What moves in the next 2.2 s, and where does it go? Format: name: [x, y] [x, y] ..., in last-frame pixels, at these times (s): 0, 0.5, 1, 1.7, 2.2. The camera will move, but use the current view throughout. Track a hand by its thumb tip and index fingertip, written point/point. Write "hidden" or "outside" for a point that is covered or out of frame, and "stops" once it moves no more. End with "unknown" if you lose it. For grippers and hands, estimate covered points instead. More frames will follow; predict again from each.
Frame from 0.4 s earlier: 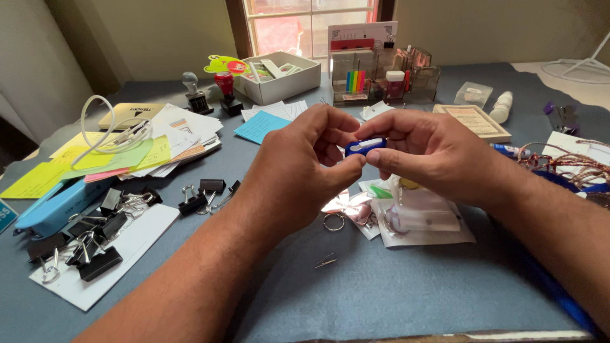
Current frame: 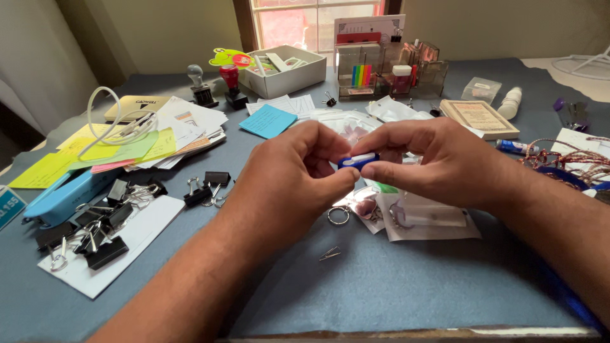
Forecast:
blue plastic key tag with white label: [358, 161] [356, 210] [349, 224] [278, 227] [279, 229]
left hand: [358, 175]/[347, 158] [351, 226]/[341, 221] [341, 243]/[334, 225] [271, 247]/[264, 224] [278, 248]/[266, 232]
right hand: [372, 174]/[355, 162] [368, 215]/[354, 198] [362, 236]/[349, 214] [294, 242]/[284, 218] [294, 244]/[286, 218]

